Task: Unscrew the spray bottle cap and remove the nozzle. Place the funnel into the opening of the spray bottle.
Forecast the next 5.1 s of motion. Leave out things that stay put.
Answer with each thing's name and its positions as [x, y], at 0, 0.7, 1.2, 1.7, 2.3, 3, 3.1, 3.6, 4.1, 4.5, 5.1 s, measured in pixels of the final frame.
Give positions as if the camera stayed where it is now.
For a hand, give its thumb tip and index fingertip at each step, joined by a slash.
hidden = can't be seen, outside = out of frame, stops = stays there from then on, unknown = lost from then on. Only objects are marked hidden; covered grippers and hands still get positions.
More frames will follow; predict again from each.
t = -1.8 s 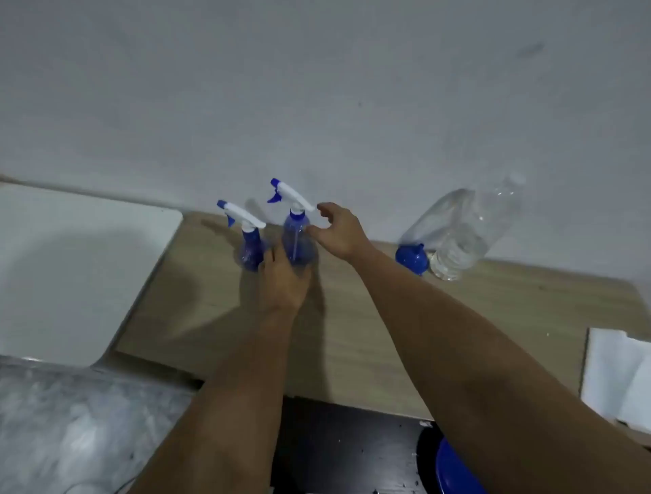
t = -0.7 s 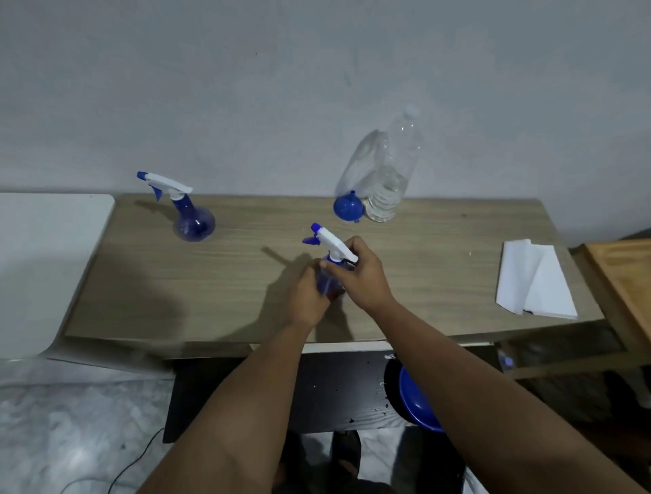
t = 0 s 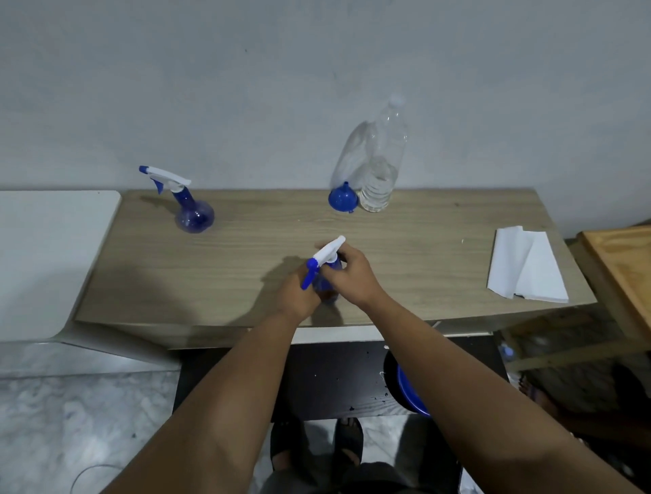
translucent blue spray bottle body: [325, 282] [327, 282] [331, 281] [331, 280] [330, 264] [319, 221] [318, 222] [317, 239] [322, 259] [320, 263] [330, 258]
white and blue spray nozzle: [323, 257] [330, 260] [343, 203] [376, 265] [370, 288] stops
blue funnel: [343, 198] [343, 198] [343, 198] [343, 198] [343, 198] [333, 211] [334, 213] [339, 200] [320, 214] [326, 225] [335, 224]
left hand: [325, 292]/[326, 280] [331, 286]/[326, 273] [334, 291]/[333, 271] [337, 295]/[325, 268] [339, 279]/[326, 253] [328, 241]/[316, 218] [328, 243]/[316, 218] [324, 262]/[314, 236] [331, 277]/[321, 256] [333, 275]/[324, 257] [288, 188]/[283, 174]
right hand: [324, 270]/[322, 255] [328, 273]/[330, 251] [328, 215]/[334, 197] [382, 278]/[381, 273] [380, 259]/[387, 238] [341, 214]/[340, 193] [340, 226]/[342, 203] [331, 211]/[341, 185] [314, 238]/[335, 200] [319, 255]/[337, 205] [398, 155]/[408, 129]

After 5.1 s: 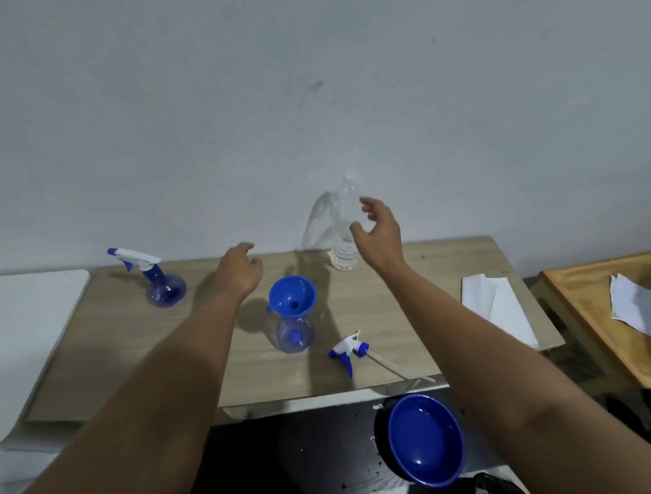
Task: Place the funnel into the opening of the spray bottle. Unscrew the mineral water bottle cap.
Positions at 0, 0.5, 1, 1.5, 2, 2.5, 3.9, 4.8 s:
clear plastic water bottle: [346, 226] [349, 228] [381, 278] [389, 290] [392, 292] [394, 291] [390, 285] [397, 275]
small white bottle cap: [350, 177] [353, 186] [394, 230] [406, 244] [409, 247] [412, 247] [420, 322] [416, 334]
left hand: [256, 262]/[251, 247] [359, 230]/[340, 206] [411, 266]/[375, 236] [416, 279]/[387, 250] [420, 280]/[391, 251] [421, 281]/[392, 250] [418, 280]/[384, 250] [430, 267]/[398, 234]
right hand: [355, 226]/[362, 202] [348, 194]/[355, 186] [386, 237]/[392, 230] [394, 251]/[401, 244] [402, 253]/[403, 245] [399, 252]/[409, 241] [417, 325]/[416, 320] [393, 279]/[409, 260]

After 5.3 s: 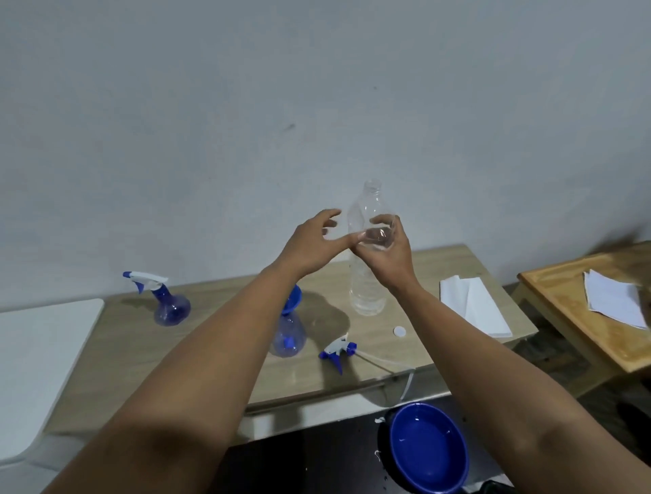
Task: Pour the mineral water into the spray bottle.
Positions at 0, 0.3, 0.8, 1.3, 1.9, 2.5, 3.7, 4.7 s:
blue funnel: [292, 299] [292, 299] [276, 298] [276, 298] [276, 298] [276, 296] [278, 296] [285, 296]
clear plastic water bottle: [369, 252] [347, 273] [335, 340] [344, 355] [347, 350] [347, 344] [338, 343] [351, 259]
left hand: [364, 236]/[342, 211] [304, 297]/[276, 252] [286, 319]/[272, 283] [285, 322]/[273, 288] [284, 322]/[273, 287] [285, 320]/[276, 288] [285, 319]/[277, 289] [294, 331]/[280, 303]
right hand: [349, 243]/[371, 224] [326, 265]/[350, 248] [303, 311]/[319, 297] [297, 327]/[322, 315] [297, 329]/[331, 324] [298, 324]/[325, 319] [299, 319]/[317, 304] [336, 243]/[360, 235]

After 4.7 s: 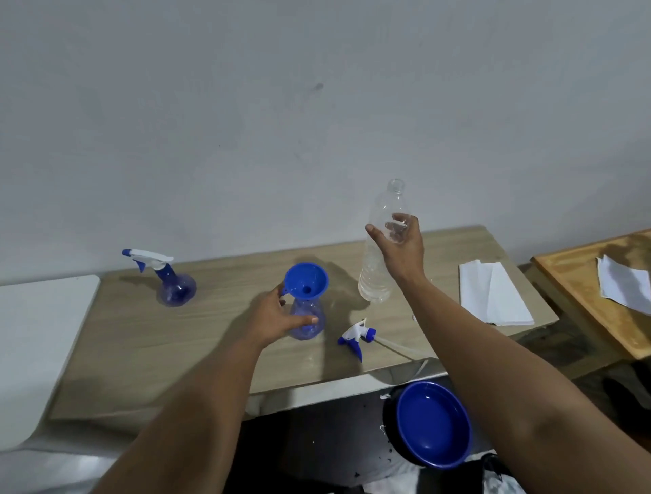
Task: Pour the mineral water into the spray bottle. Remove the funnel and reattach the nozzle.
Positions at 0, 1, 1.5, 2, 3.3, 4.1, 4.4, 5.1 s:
white and blue spray nozzle: [354, 335] [354, 335] [354, 335] [354, 335] [354, 335] [357, 328] [345, 229] [308, 257]
blue funnel: [306, 281] [306, 281] [297, 284] [293, 285] [314, 283] [315, 288] stops
clear plastic water bottle: [384, 244] [366, 251] stops
left hand: [317, 320]/[300, 288] [321, 321]/[307, 308] [317, 324]/[302, 314] [319, 320]/[305, 312] [318, 323]/[306, 301] [321, 331]/[311, 310] [326, 331]/[310, 318] [324, 332]/[314, 313]
right hand: [367, 227]/[391, 217] [361, 292]/[362, 274] [305, 312]/[305, 278] [300, 309]/[304, 272] [316, 302]/[320, 289] [371, 331]/[376, 328] [345, 244]/[343, 243] [309, 266]/[305, 257]

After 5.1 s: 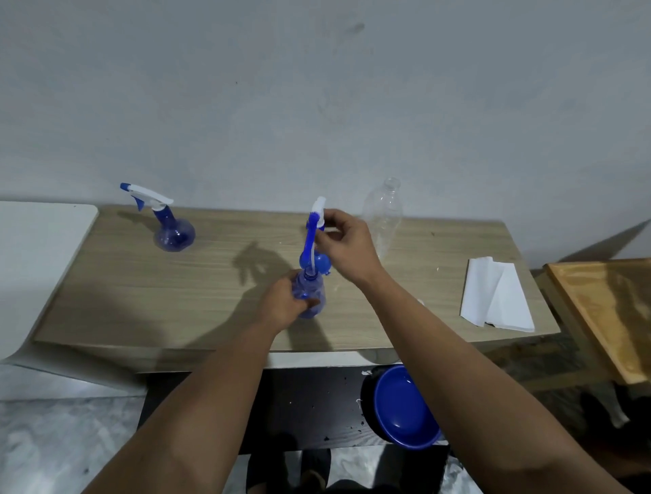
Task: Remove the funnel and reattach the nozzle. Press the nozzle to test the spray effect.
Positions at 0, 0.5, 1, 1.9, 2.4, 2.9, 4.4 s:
translucent blue spray bottle body: [309, 293] [309, 295] [311, 299] [311, 298] [311, 300] [312, 300] [295, 377]
white and blue spray nozzle: [314, 223] [314, 270] [308, 269] [308, 269] [308, 271] [308, 270] [249, 309]
left hand: [318, 303]/[311, 282] [305, 304]/[309, 282] [310, 304]/[308, 289] [315, 304]/[307, 289] [310, 308]/[310, 292] [310, 307]/[308, 292] [214, 341]/[192, 313]
right hand: [314, 233]/[312, 223] [315, 282]/[311, 268] [311, 287]/[310, 264] [321, 289]/[319, 267] [310, 282]/[309, 274] [309, 282]/[310, 274] [253, 330]/[244, 327]

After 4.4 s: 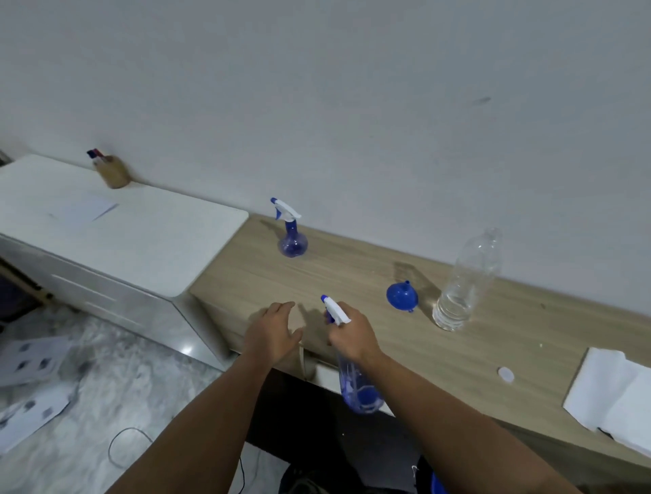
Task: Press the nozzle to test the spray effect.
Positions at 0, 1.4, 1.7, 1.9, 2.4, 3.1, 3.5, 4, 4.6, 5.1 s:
translucent blue spray bottle body: [358, 384] [340, 389] [339, 387] [336, 380] [325, 375] [315, 396] [315, 387] [313, 386] [317, 338] [322, 244]
white and blue spray nozzle: [335, 311] [319, 311] [316, 311] [314, 306] [311, 303] [312, 322] [310, 314] [306, 311] [315, 273] [327, 205]
left hand: [301, 329]/[291, 302] [286, 313]/[273, 287] [285, 311]/[272, 287] [283, 309]/[271, 285] [276, 306]/[267, 282] [272, 308]/[264, 284] [270, 306]/[263, 282] [270, 304]/[261, 280] [294, 323]/[292, 289] [335, 260]/[325, 245]
right hand: [333, 329]/[327, 324] [317, 324]/[315, 324] [315, 326]/[310, 327] [312, 320]/[313, 325] [299, 315]/[308, 320] [306, 338]/[307, 340] [299, 331]/[304, 333] [297, 325]/[299, 328] [302, 281]/[310, 295] [305, 211]/[317, 202]

